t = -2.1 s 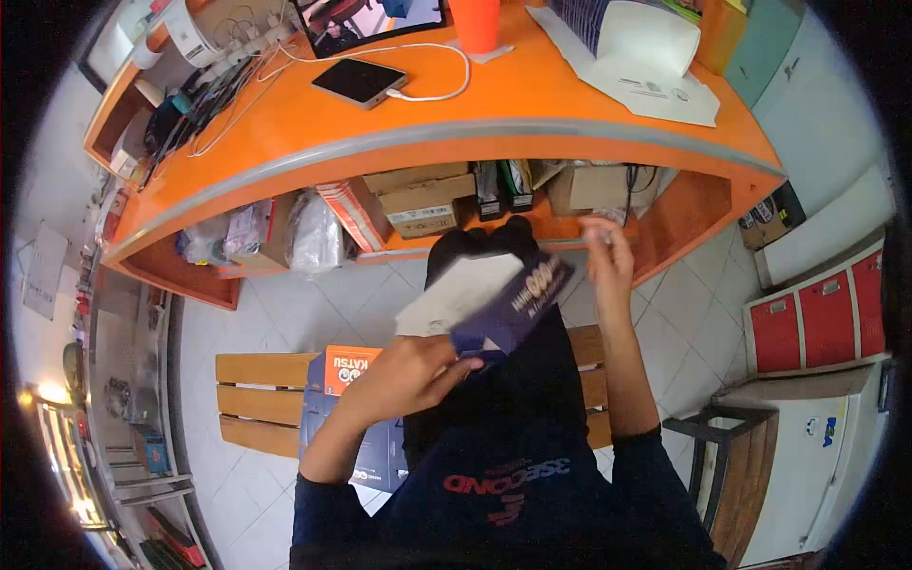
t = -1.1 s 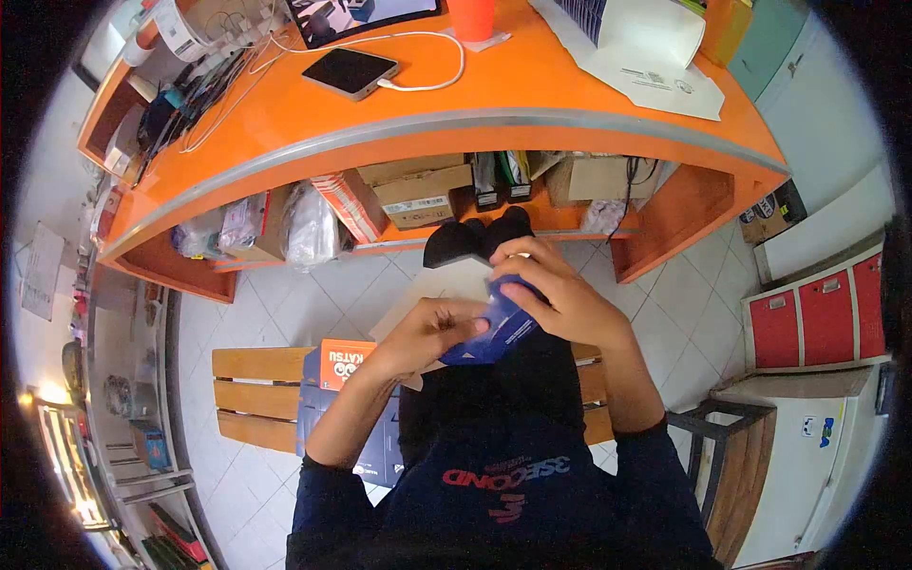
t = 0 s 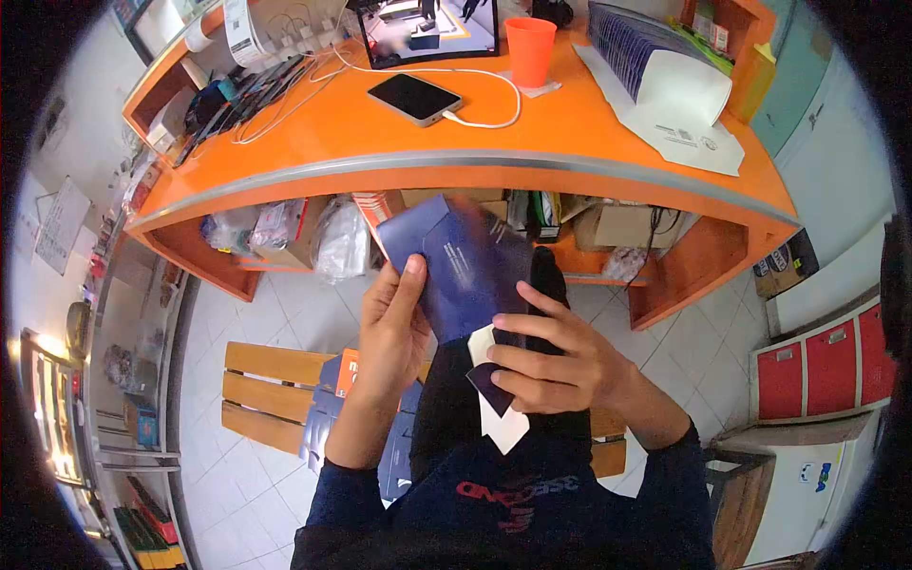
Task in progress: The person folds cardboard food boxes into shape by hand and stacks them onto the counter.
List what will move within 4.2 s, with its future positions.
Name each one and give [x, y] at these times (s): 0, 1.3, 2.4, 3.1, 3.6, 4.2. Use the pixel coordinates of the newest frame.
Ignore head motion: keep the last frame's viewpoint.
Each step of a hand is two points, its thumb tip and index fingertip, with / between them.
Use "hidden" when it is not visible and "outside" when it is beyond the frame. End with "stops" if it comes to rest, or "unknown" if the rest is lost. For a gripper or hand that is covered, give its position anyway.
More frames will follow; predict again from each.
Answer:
navy and white cardboard food box: [459, 278] [723, 145] [679, 120] [677, 123] [674, 128] [677, 106]
left hand: [406, 258]/[432, 243] [721, 130]/[695, 114] [645, 74]/[652, 38] [656, 81]/[640, 27] [643, 110]/[627, 37] [649, 81]/[636, 21]
right hand: [510, 386]/[499, 373] [770, 125]/[770, 109] [730, 110]/[727, 98] [717, 106]/[716, 111] [712, 130]/[713, 112] [720, 91]/[721, 65]

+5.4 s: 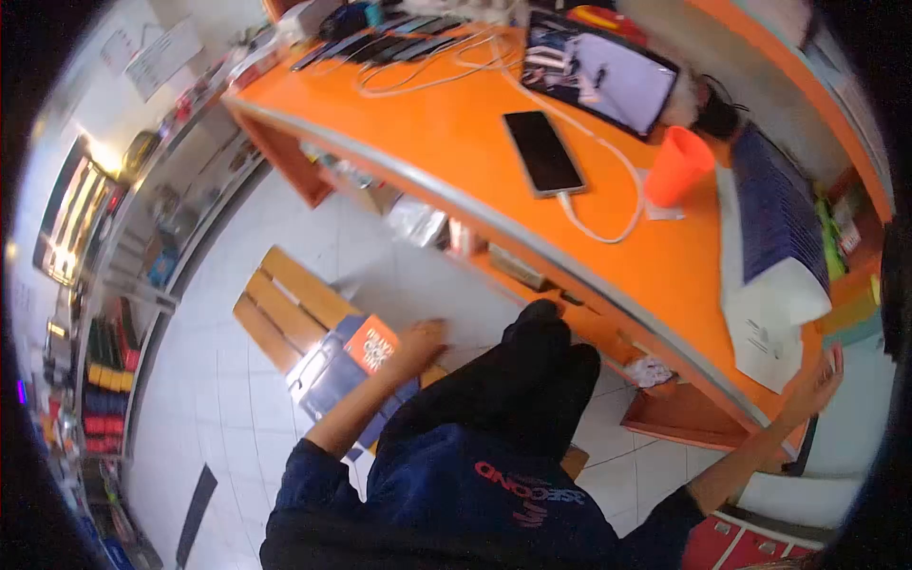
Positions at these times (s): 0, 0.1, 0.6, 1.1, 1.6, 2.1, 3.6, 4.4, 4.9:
navy and white cardboard food box: hidden hidden hidden hidden [321, 369] [312, 376] [512, 393] [522, 380] [495, 415]
navy and white cardboard food box: [349, 379] [349, 379] [349, 383] [344, 383] [319, 367] [310, 374] [511, 397] [506, 405] [508, 405]
left hand: [449, 346]/[446, 328] [381, 365]/[364, 348] [325, 416]/[319, 418] [317, 409]/[320, 415] [276, 401]/[277, 399] [252, 408]/[255, 407] [426, 418]/[466, 407] [468, 401]/[463, 381] [507, 354]/[540, 323]
right hand: [824, 353]/[830, 346] [789, 365]/[792, 354] [395, 359]/[401, 340] [397, 353]/[402, 343] [385, 347]/[385, 319] [375, 344]/[386, 308] [518, 465]/[531, 442] [525, 444]/[533, 429] [559, 390]/[568, 348]

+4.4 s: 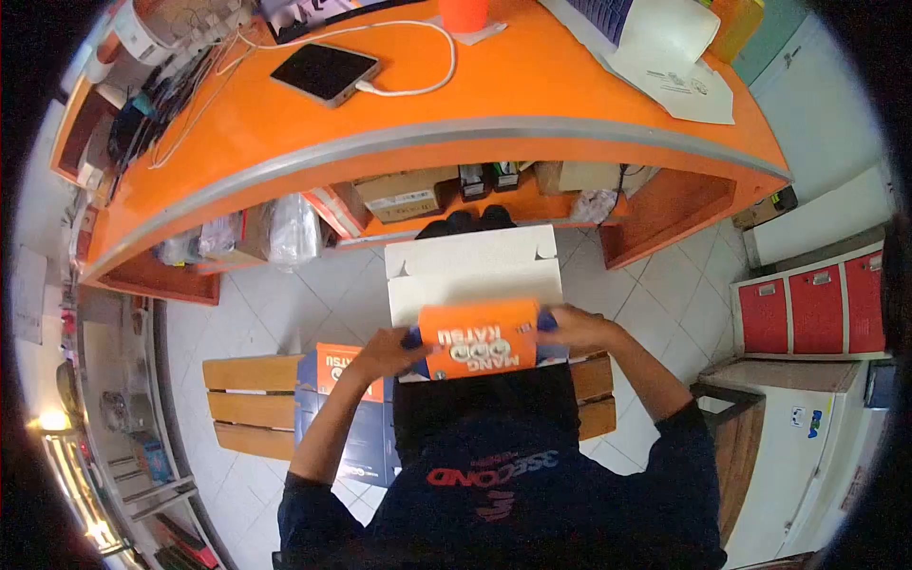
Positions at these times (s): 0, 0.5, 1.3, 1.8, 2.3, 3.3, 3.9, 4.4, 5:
navy and white cardboard food box: [475, 292] [482, 346] [485, 377] [472, 346] [466, 367] [487, 305] [484, 307] [472, 315] [488, 325]
navy and white cardboard food box: [477, 328] [480, 326] [483, 323] [475, 345] [466, 367] hidden hidden hidden hidden
left hand: [440, 353]/[423, 338] [444, 281]/[451, 230] [460, 349]/[466, 313] [481, 362]/[468, 325] [467, 384]/[469, 355] [465, 245]/[448, 216] [469, 233]/[467, 217] [467, 242]/[466, 232] [475, 263]/[486, 236]
right hand: [530, 349]/[526, 330] [520, 275]/[496, 230] [516, 333]/[510, 318] [494, 277]/[470, 263] [497, 401]/[476, 390] [530, 233]/[536, 211] [555, 255]/[537, 224] [555, 294]/[549, 273] [532, 274]/[526, 255]

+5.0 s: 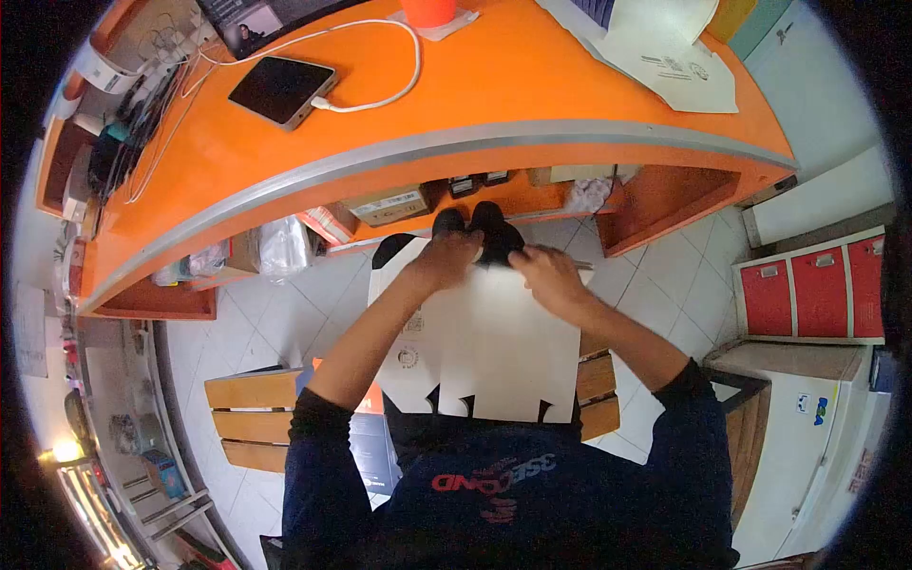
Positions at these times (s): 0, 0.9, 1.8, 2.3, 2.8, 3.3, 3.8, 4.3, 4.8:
navy and white cardboard food box: [482, 339] [472, 289] [461, 277] [464, 273] [458, 280] [472, 274] [461, 294] [465, 288] [465, 276]
left hand: [464, 275]/[475, 245] [454, 357]/[458, 336] [441, 334]/[431, 325] [424, 331]/[426, 326] [374, 313]/[363, 293] [472, 364]/[474, 359] [394, 359]/[398, 342] [469, 374]/[477, 346] [463, 377]/[460, 357]
right hand: [525, 282]/[519, 262] [503, 220]/[492, 194] [501, 343]/[492, 315] [540, 330]/[538, 310] [483, 357]/[478, 362] [481, 353]/[476, 352] [538, 313]/[564, 270] [551, 310]/[567, 271] [564, 291]/[561, 280]

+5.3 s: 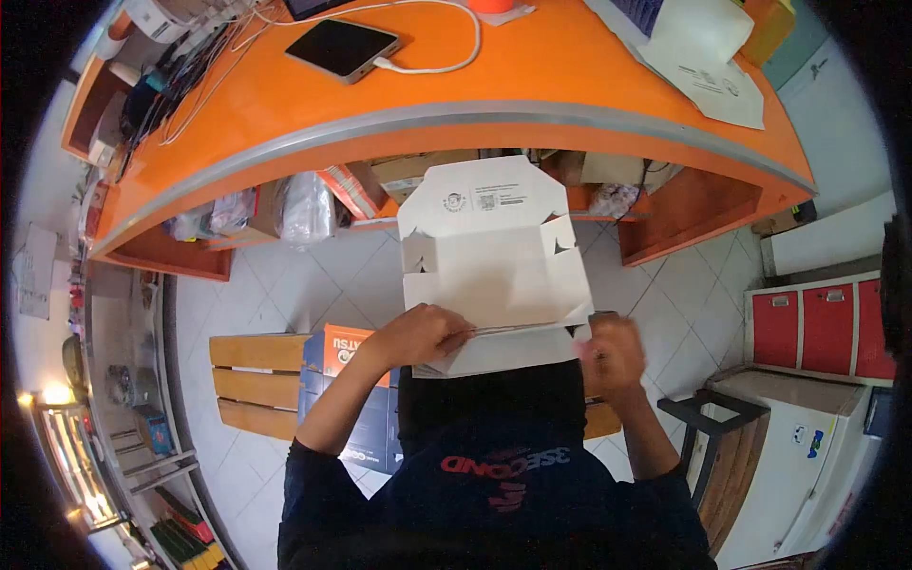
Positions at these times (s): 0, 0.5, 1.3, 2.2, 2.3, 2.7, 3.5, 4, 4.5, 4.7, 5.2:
navy and white cardboard food box: [493, 259] [492, 264] [432, 271] [354, 264] [364, 260] [460, 344] [484, 337] [518, 309] [458, 297] [451, 315] [488, 339]
left hand: [470, 338]/[468, 334] [508, 398]/[522, 360] [473, 323]/[491, 301] [475, 392]/[496, 360] [462, 387]/[480, 360] [449, 376]/[463, 357] [483, 359]/[481, 317] [435, 411]/[401, 285] [445, 391]/[468, 362] [466, 382]/[474, 361] [481, 342]/[488, 343]
right hand: [572, 345]/[587, 315] [532, 342]/[545, 305] [492, 369]/[503, 298] [502, 409]/[534, 299] [476, 397]/[502, 304] [479, 327]/[469, 312] [507, 346]/[501, 331] [604, 270]/[587, 265] [592, 248]/[587, 233] [525, 330]/[522, 314] [519, 292]/[532, 281]

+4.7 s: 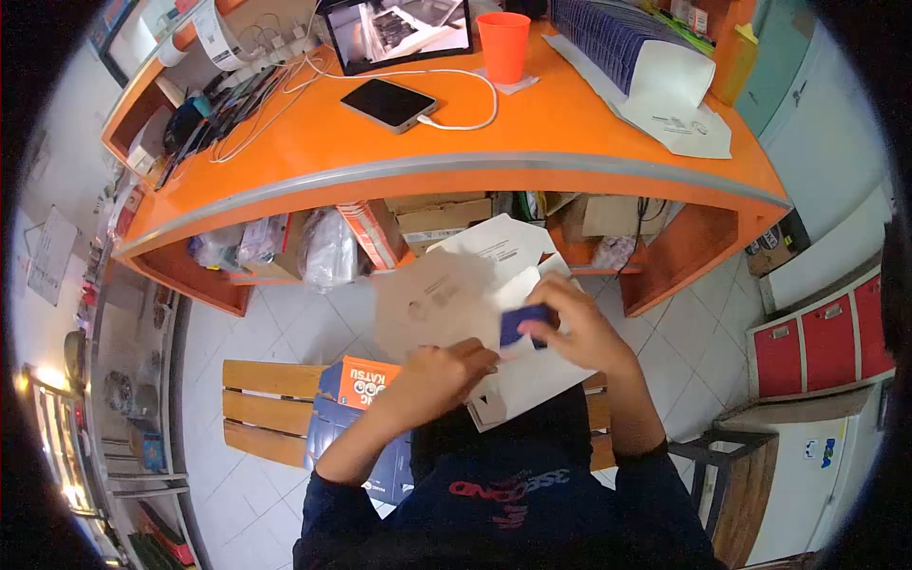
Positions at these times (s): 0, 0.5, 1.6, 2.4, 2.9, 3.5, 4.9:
navy and white cardboard food box: [470, 311] [500, 335] [433, 274] [672, 79] [696, 121] [676, 103] [664, 107]
left hand: [480, 373]/[488, 356] [494, 339]/[499, 344] [454, 295]/[481, 292] [744, 184]/[758, 159] [668, 100]/[644, 69] [660, 70]/[644, 20] [643, 47]/[633, 28]
right hand: [530, 320]/[528, 306] [525, 292]/[535, 284] [498, 346]/[511, 299] [750, 184]/[773, 126] [735, 109]/[742, 96] [714, 99]/[718, 71] [717, 98]/[708, 79]

